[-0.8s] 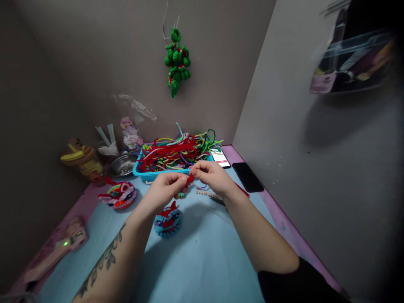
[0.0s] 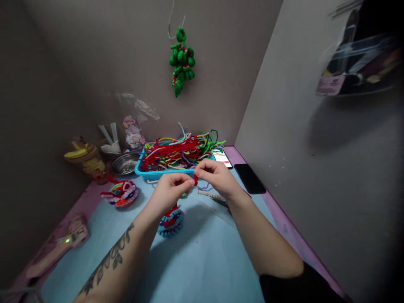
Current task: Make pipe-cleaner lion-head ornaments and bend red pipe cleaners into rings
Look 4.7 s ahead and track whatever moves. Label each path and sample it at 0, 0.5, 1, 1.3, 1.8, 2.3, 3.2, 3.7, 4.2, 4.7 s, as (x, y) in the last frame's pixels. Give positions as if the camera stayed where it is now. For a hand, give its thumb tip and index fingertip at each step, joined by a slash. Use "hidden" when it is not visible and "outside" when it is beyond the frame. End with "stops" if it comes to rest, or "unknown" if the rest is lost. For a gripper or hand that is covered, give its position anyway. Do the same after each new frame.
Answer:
small red coiled pipe-cleaner cone: (196, 179) (198, 179) (170, 164) (153, 183) (150, 192) (154, 193) (149, 192) stops
pile of multicolored pipe cleaners: (180, 151) (180, 151) (180, 151) (180, 151) (180, 151) (173, 154) (176, 155) (172, 155) (178, 144) (178, 143)
left hand: (197, 181)/(192, 190) (199, 181)/(198, 188) (173, 168)/(169, 175) (155, 186)/(154, 191) (148, 193)/(152, 201) (152, 194)/(156, 202) (149, 195)/(153, 198) stops
right hand: (194, 172)/(197, 175) (197, 170)/(200, 174) (205, 159)/(200, 163) (213, 157)/(212, 158) (184, 191)/(198, 191) (178, 155)/(176, 155) (189, 144)/(187, 143) (175, 161)/(174, 160) (177, 156)/(170, 150) (184, 154)/(177, 154)

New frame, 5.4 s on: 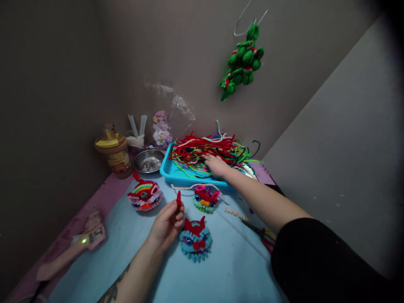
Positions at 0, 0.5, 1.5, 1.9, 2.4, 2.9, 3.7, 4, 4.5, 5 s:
small red coiled pipe-cleaner cone: (179, 199) (177, 199) (179, 202) (237, 256) (251, 252) stops
short orange pipe cleaner: hidden hidden (215, 163) (245, 228) (243, 251) (240, 262) (237, 248) (238, 255) (240, 256) (242, 255)
left hand: (179, 201)/(180, 205) (178, 201)/(180, 205) (181, 204)/(182, 207) (232, 254)/(226, 265) (241, 261)/(240, 256) (240, 253)/(235, 267) (234, 247)/(233, 250) (240, 255)/(234, 267) (240, 258)/(233, 270) (242, 260)/(232, 266)
right hand: (208, 168)/(204, 167) (207, 169)/(203, 168) (215, 163)/(216, 164) (248, 226)/(243, 219) (249, 248)/(248, 250) (246, 258)/(243, 262) (246, 251)/(242, 251) (247, 255)/(243, 255) (250, 254)/(249, 261) (250, 254)/(250, 258)

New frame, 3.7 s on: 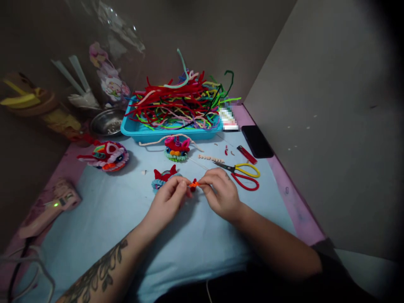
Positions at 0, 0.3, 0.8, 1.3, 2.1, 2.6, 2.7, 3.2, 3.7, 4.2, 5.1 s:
short orange pipe cleaner: (194, 185) (194, 190) (196, 190) (197, 189) (195, 190) (192, 190) (196, 196) (195, 194) (197, 198) (199, 204) (206, 206)
left hand: (191, 185)/(192, 188) (195, 190)/(191, 200) (194, 191)/(191, 201) (195, 193)/(189, 199) (181, 198)/(186, 196) (187, 197)/(182, 202) (188, 201)/(184, 205) (191, 201)/(184, 207) (193, 204)/(185, 210) (196, 210)/(188, 213) (196, 213)/(198, 217)
right hand: (203, 185)/(198, 186) (202, 188)/(196, 189) (205, 187)/(203, 192) (204, 187)/(202, 190) (201, 188)/(207, 190) (207, 188)/(198, 184) (206, 189)/(198, 189) (203, 195)/(204, 193) (204, 193)/(203, 193) (206, 199)/(203, 201) (213, 204)/(211, 208)

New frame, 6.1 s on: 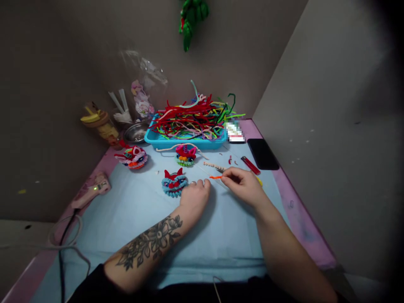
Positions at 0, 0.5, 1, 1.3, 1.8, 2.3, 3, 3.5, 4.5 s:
small red coiled pipe-cleaner cone: (198, 188) (203, 193) (185, 180) (175, 171) (161, 159) (181, 171) (183, 175) (182, 176) (184, 186)
short orange pipe cleaner: (216, 178) (203, 204) (186, 178) (200, 171) (189, 176) (184, 180) (190, 182) (191, 183) (181, 192)
left hand: (202, 190)/(205, 185) (205, 194)/(201, 186) (188, 181)/(183, 178) (174, 176)/(174, 177) (161, 167)/(162, 158) (180, 181)/(183, 175) (182, 183)/(183, 179) (180, 180)/(178, 171) (182, 189)/(181, 179)
right hand: (222, 178)/(223, 182) (204, 200)/(205, 205) (189, 176)/(188, 179) (200, 171)/(200, 173) (197, 177)/(196, 181) (193, 183)/(189, 184) (187, 181)/(184, 182) (187, 182)/(186, 185) (181, 192)/(182, 188)

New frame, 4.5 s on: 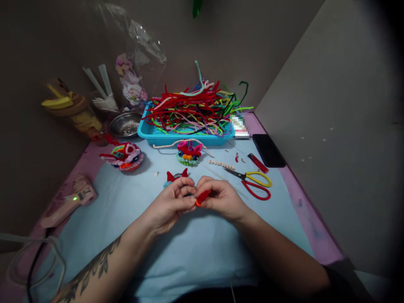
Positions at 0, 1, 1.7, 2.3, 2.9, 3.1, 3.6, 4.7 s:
small red coiled pipe-cleaner cone: (203, 197) (206, 191) (201, 190) (199, 187) (200, 191) (201, 189) (204, 192) (199, 187)
short orange pipe cleaner: (198, 204) (198, 194) (196, 190) (203, 189) (203, 186) (198, 184) (201, 194) (197, 189)
left hand: (200, 201)/(193, 185) (192, 200)/(198, 192) (194, 193)/(198, 188) (201, 190)/(197, 200) (197, 195)/(198, 198) (194, 194)/(196, 195) (201, 198)/(198, 205) (192, 193)/(193, 192)
right hand: (199, 205)/(198, 199) (199, 196)/(203, 193) (199, 192)/(198, 190) (202, 191)/(205, 189) (201, 189)/(206, 188) (204, 189)/(200, 189) (204, 196)/(204, 195) (199, 189)/(203, 193)

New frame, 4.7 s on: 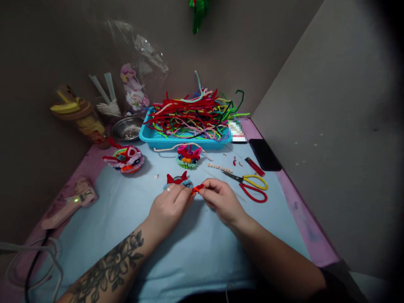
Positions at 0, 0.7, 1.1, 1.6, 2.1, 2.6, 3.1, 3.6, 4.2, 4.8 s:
small red coiled pipe-cleaner cone: (198, 189) (195, 188) (195, 189) (196, 190) (196, 189) (195, 188) (200, 190) (200, 198) (198, 188) (201, 191)
short orange pipe cleaner: (196, 190) (196, 189) (194, 190) (195, 191) (194, 192) (193, 189) (199, 192) (200, 199) (199, 188) (201, 193)
left hand: (191, 195)/(192, 194) (191, 193)/(189, 196) (189, 193)/(189, 195) (190, 194)/(189, 197) (191, 194)/(188, 200) (190, 193)/(188, 199) (194, 195)/(191, 200) (202, 197)/(195, 206) (194, 192)/(190, 198) (199, 194)/(198, 193)
right hand: (198, 190)/(202, 194) (203, 190)/(199, 188) (200, 192)/(198, 193) (203, 193)/(202, 195) (202, 192)/(198, 192) (199, 187)/(204, 194) (200, 186)/(201, 190) (205, 190)/(203, 194) (206, 186)/(203, 183) (205, 182)/(206, 188)

